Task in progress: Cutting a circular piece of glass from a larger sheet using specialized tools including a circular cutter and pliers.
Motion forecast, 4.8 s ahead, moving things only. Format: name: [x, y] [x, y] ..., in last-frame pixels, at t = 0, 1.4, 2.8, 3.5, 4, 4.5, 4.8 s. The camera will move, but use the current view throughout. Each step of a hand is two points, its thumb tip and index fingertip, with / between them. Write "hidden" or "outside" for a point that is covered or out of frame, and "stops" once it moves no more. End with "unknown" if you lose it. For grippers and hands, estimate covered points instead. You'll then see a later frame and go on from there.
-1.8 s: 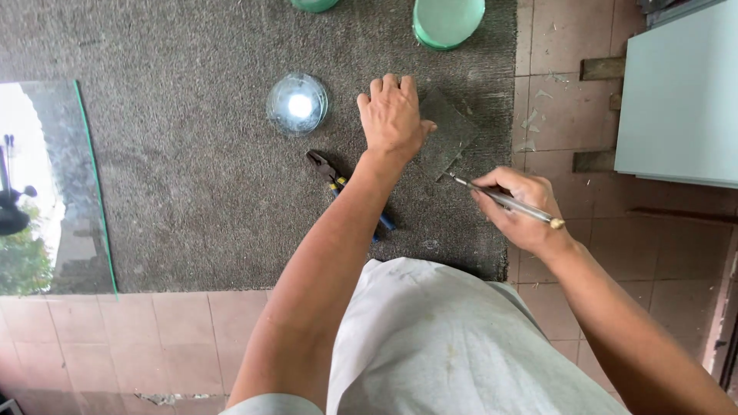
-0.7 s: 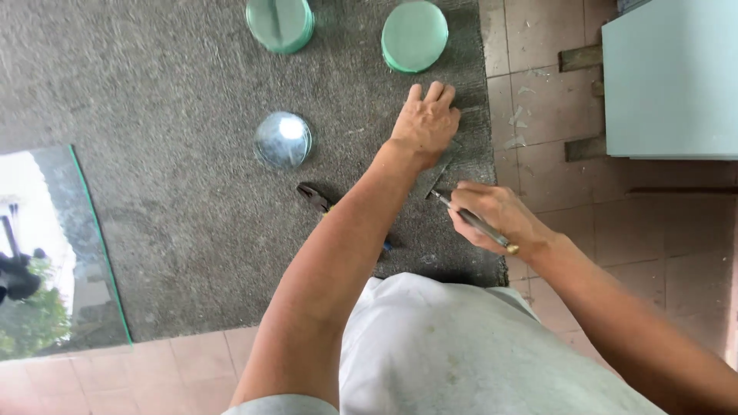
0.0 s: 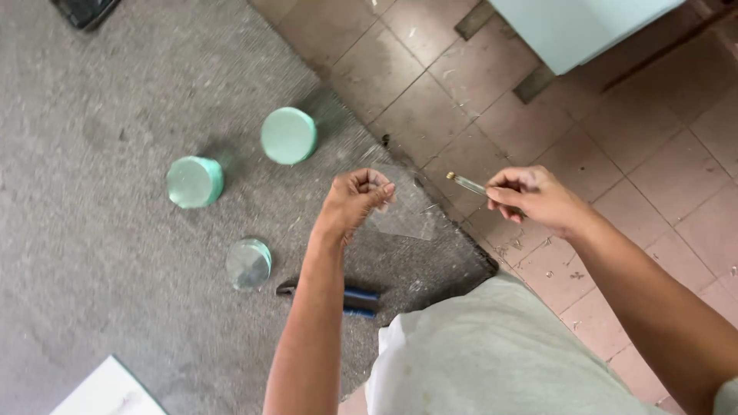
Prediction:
small clear glass piece: [398, 205] [439, 144] [433, 157] [358, 216] stops
pen-style glass cutter with brass end: [484, 193] [517, 154] [525, 174] [457, 237] [419, 211] [415, 224] [433, 223]
left hand: [397, 186]/[389, 185] [436, 147]/[422, 152] [428, 159]/[407, 161] [350, 241]/[329, 246] [354, 215]/[325, 211] stops
right hand: [490, 194]/[487, 199] [523, 155]/[519, 162] [520, 174]/[515, 180] [427, 236]/[428, 234] [396, 219]/[393, 213] [388, 215]/[395, 219] [410, 220]/[415, 225]

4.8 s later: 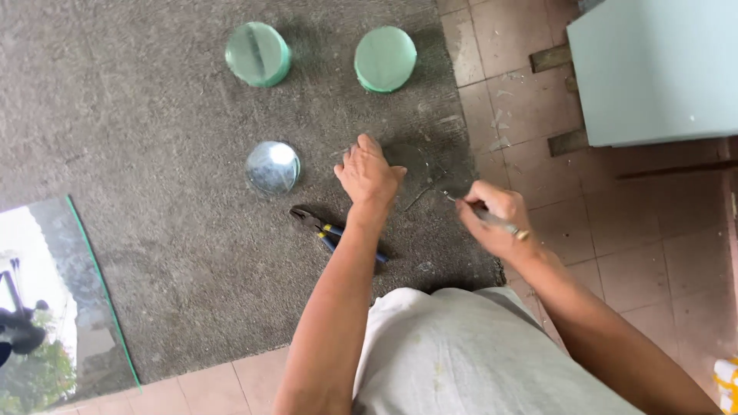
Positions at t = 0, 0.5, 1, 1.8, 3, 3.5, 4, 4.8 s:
small clear glass piece: [409, 175] [465, 190] [510, 180] [369, 175] hidden hidden hidden hidden
pen-style glass cutter with brass end: [488, 216] [539, 215] [566, 214] [490, 226] hidden hidden hidden hidden
left hand: [403, 174]/[374, 153] [473, 170]/[468, 167] [507, 167]/[500, 165] [361, 180]/[357, 178] [282, 195]/[270, 183] unknown
right hand: [465, 203]/[470, 209] [552, 213]/[543, 224] [570, 208]/[564, 216] [495, 231]/[496, 229] [293, 202]/[290, 181] unknown

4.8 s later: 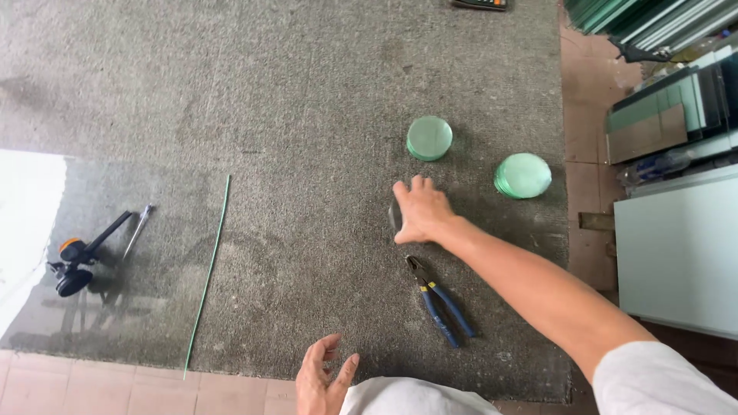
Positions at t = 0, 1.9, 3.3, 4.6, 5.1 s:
black circle cutter with orange knob: [74, 265] [74, 265] [103, 201] [229, 173] [209, 169]
left hand: [355, 358]/[338, 337] [116, 330]/[87, 327] [107, 224]/[116, 206] [227, 190]/[214, 160] [205, 180]/[201, 162]
right hand: [399, 241]/[401, 189] [243, 307]/[245, 305] [165, 260]/[168, 259] [264, 172]/[267, 173] [264, 163]/[267, 167]

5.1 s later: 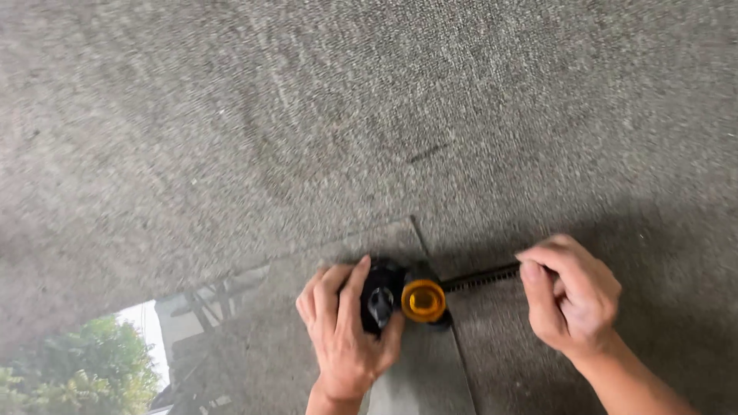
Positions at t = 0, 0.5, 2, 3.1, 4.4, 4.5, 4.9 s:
black circle cutter with orange knob: [409, 296] [418, 325] [386, 281] [420, 295] [398, 300] [395, 299] [403, 295]
left hand: [400, 310]/[365, 262] [411, 335]/[354, 281] [381, 333]/[353, 278] [385, 327]/[368, 272] [381, 325]/[365, 272] [379, 326]/[364, 273] [387, 320]/[363, 274]
right hand: [529, 264]/[522, 258] [550, 293]/[552, 283] [369, 138]/[368, 136] [525, 316]/[521, 321] [362, 308]/[398, 320] [364, 301]/[403, 323] [368, 303]/[397, 315]

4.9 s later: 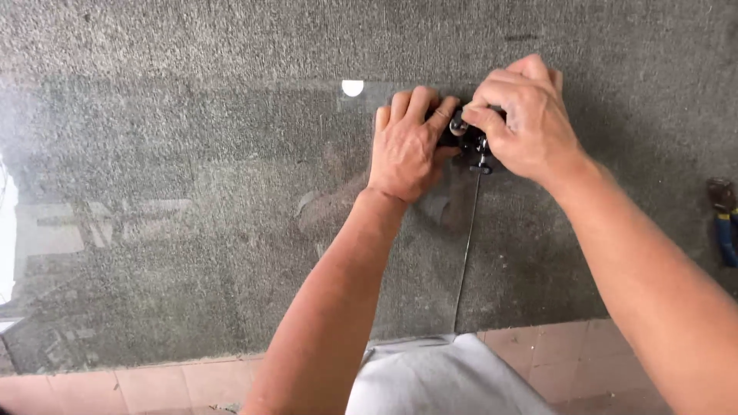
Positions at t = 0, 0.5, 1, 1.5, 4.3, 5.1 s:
black circle cutter with orange knob: [470, 133] [477, 129] [502, 128] stops
thin swab stick with purple tip: hidden hidden [338, 322] [682, 298] outside [507, 94]
left hand: [459, 149]/[451, 102] [457, 158]/[456, 99] [226, 239]/[158, 224] [418, 306]/[382, 281] outside [385, 125]/[316, 125]
right hand: [459, 117]/[480, 126] [479, 99]/[492, 110] [355, 314]/[363, 314] [635, 312]/[638, 302] outside [550, 78]/[531, 88]

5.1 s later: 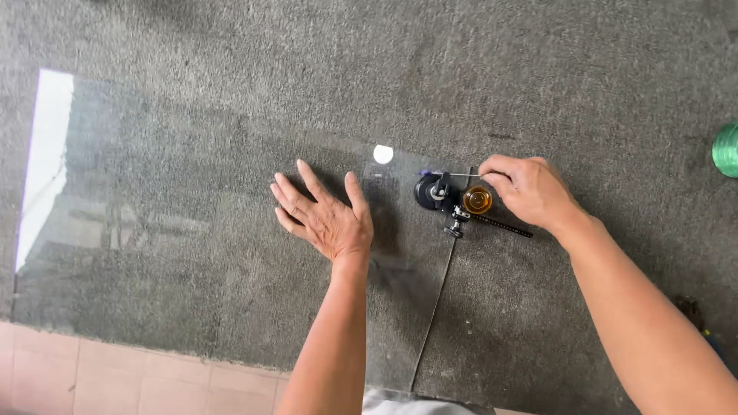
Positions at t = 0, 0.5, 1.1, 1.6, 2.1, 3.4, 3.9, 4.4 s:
black circle cutter with orange knob: [457, 199] [457, 199] [457, 199] [457, 199] [457, 199] [456, 195] [426, 184] [446, 218]
thin swab stick with purple tip: [457, 174] [474, 143] [410, 198] [461, 242] [367, 209] [305, 218] stops
left hand: [352, 175]/[299, 163] [352, 176]/[299, 164] [356, 182]/[297, 167] [360, 182]/[302, 167] [305, 213]/[260, 193] unknown
right hand: [491, 169]/[479, 174] [507, 167]/[502, 176] [410, 233]/[407, 234] [463, 259]/[456, 263] [372, 243]/[375, 245] [516, 206]/[528, 201] [486, 204]/[490, 197] [510, 225]/[511, 224]

